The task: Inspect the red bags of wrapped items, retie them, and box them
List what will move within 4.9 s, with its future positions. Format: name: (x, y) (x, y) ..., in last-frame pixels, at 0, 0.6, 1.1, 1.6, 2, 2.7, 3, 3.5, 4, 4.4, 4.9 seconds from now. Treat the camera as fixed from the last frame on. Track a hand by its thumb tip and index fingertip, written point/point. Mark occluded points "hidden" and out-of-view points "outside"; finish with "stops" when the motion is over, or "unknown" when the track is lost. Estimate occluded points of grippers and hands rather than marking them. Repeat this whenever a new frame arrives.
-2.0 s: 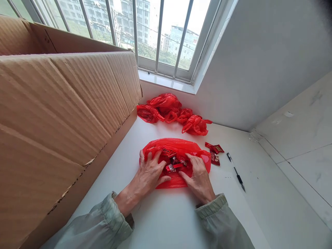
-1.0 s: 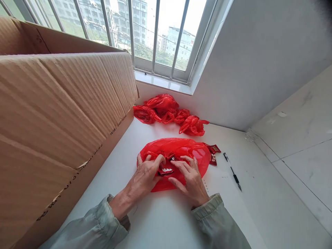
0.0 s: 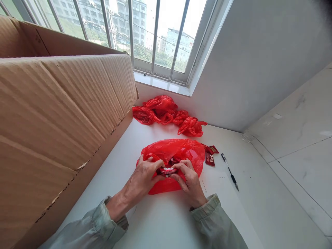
red plastic bag of snacks: (172, 163) (172, 160) (172, 162) (172, 163) (173, 162) (178, 151) (180, 145) (175, 152) (177, 148) (175, 148) (178, 154)
left hand: (163, 174)/(162, 175) (154, 161)/(162, 155) (156, 165)/(161, 168) (158, 166)/(165, 163) (157, 166)/(166, 162) (149, 131)/(164, 131) (155, 102)/(167, 100) (157, 120)/(162, 110) (155, 137)/(130, 146) (159, 146)/(145, 101) (179, 151)/(181, 138)
right hand: (173, 173)/(171, 170) (174, 173)/(171, 165) (174, 173)/(174, 160) (175, 171)/(171, 161) (176, 169)/(171, 165) (217, 140)/(211, 138) (227, 111)/(228, 112) (221, 121)/(220, 122) (234, 124)/(232, 126) (227, 124)/(226, 125) unknown

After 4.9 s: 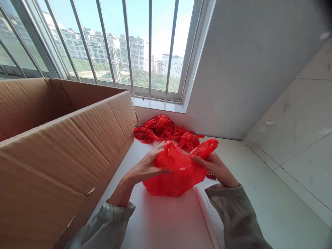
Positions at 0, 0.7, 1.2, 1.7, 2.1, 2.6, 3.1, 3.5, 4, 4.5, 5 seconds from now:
red plastic bag of snacks: (174, 173) (178, 180) (181, 196) (176, 194) (167, 192) (166, 189) (170, 195) (177, 175) (178, 166) (174, 179) (173, 183)
left hand: (174, 170)/(176, 158) (170, 152)/(163, 153) (185, 193)/(187, 191) (189, 180)/(178, 186) (182, 158)/(184, 173) (176, 182)/(173, 181) (169, 161)/(174, 167) (168, 152)/(163, 161) (165, 151)/(155, 169) (174, 147)/(165, 167) (185, 166)/(178, 165)

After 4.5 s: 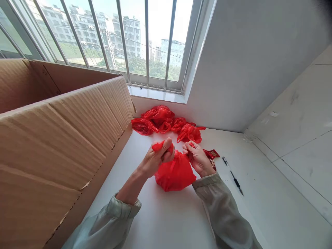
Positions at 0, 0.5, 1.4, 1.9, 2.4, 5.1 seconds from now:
red plastic bag of snacks: (175, 172) (173, 176) (167, 171) (173, 174) (166, 176) hidden
left hand: (174, 139)/(165, 160) (186, 158)/(178, 158) (175, 158)/(165, 156) (173, 163)/(173, 163) (171, 148)/(171, 153) unknown
right hand: (185, 142)/(190, 148) (178, 153)/(184, 159) (179, 160)/(181, 169) (179, 152)/(171, 151) (176, 154)/(172, 152) (117, 88)/(115, 88)

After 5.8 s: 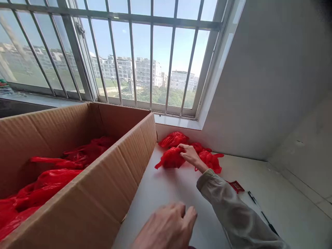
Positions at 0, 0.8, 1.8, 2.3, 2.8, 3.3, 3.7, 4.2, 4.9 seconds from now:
red plastic bag of snacks: (173, 158) (202, 216) (194, 203) (197, 198) (199, 209) (199, 202) (195, 200) (202, 204) (188, 209)
left hand: (187, 237)/(192, 223) (197, 207)/(204, 204) (186, 201)/(192, 188) (173, 181)/(174, 180) (181, 194)/(185, 203) (205, 211)/(206, 211) (205, 218)/(204, 216) (184, 210)/(181, 224) (178, 213)/(179, 227)
right hand: (181, 155)/(176, 152) (210, 209)/(210, 190) (202, 195)/(202, 191) (230, 179)/(228, 173) (214, 201)/(208, 205) (207, 214)/(208, 225) (199, 239)/(207, 226) (227, 208)/(226, 193) (199, 209)/(199, 206)

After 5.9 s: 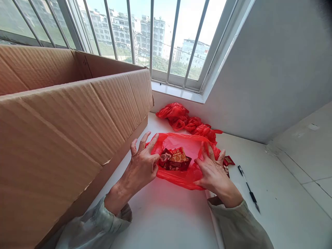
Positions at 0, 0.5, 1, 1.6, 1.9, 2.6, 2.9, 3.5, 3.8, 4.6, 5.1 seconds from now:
red plastic bag of snacks: (179, 160) (180, 167) (180, 167) (181, 167) (181, 167) (184, 172) (185, 171) (187, 171) (185, 171) (187, 169) (188, 168)
red and gold biscuit packet: (178, 157) (178, 157) (175, 158) (172, 161) (171, 162) (186, 178) (197, 165) (179, 175) (173, 171) (183, 176) (183, 176)
dark red square packet with gold print: hidden hidden hidden hidden hidden (178, 164) (178, 164) (178, 164) (181, 162) (188, 158) (190, 156)
left hand: (152, 162)/(154, 168) (162, 170)/(165, 171) (158, 163)/(164, 159) (158, 163)/(166, 164) (161, 162)/(163, 160) (158, 166)/(162, 166) (163, 170)/(166, 168) (163, 164)/(167, 155) (153, 164)/(163, 156) (155, 166)/(165, 149) (156, 168)/(167, 150)
right hand: (194, 180)/(197, 167) (191, 181)/(193, 188) (179, 172)/(175, 168) (183, 176)/(179, 177) (176, 166)/(172, 155) (192, 174)/(186, 170) (206, 163)/(201, 164) (185, 165)/(180, 164) (176, 169)/(173, 165) (192, 157)/(186, 149) (195, 152)/(190, 149)

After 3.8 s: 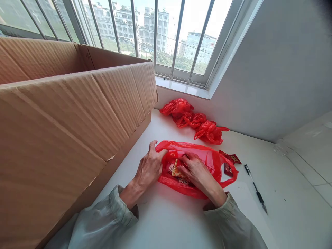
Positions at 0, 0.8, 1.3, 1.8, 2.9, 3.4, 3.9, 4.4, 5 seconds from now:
red plastic bag of snacks: (189, 168) (191, 166) (193, 165) (191, 164) (190, 157) (186, 157) (186, 163) stops
red and gold biscuit packet: (177, 168) (187, 173) (187, 173) (179, 170) (180, 161) (185, 164) (185, 164) (185, 161) (183, 159)
dark red square packet with gold print: (185, 159) (193, 155) (195, 153) (188, 152) (188, 152) (188, 152) (188, 152) (184, 152) (184, 150)
left hand: (156, 160)/(167, 152) (158, 162)/(168, 145) (159, 165)/(170, 146) (160, 164)/(171, 148) (169, 158)/(176, 152) (166, 153)/(169, 146) (169, 163)/(176, 156) (164, 162)/(174, 156) (163, 164)/(175, 154)
right hand: (179, 166)/(177, 161) (197, 154)/(191, 145) (199, 149)/(194, 146) (179, 175)/(178, 168) unknown

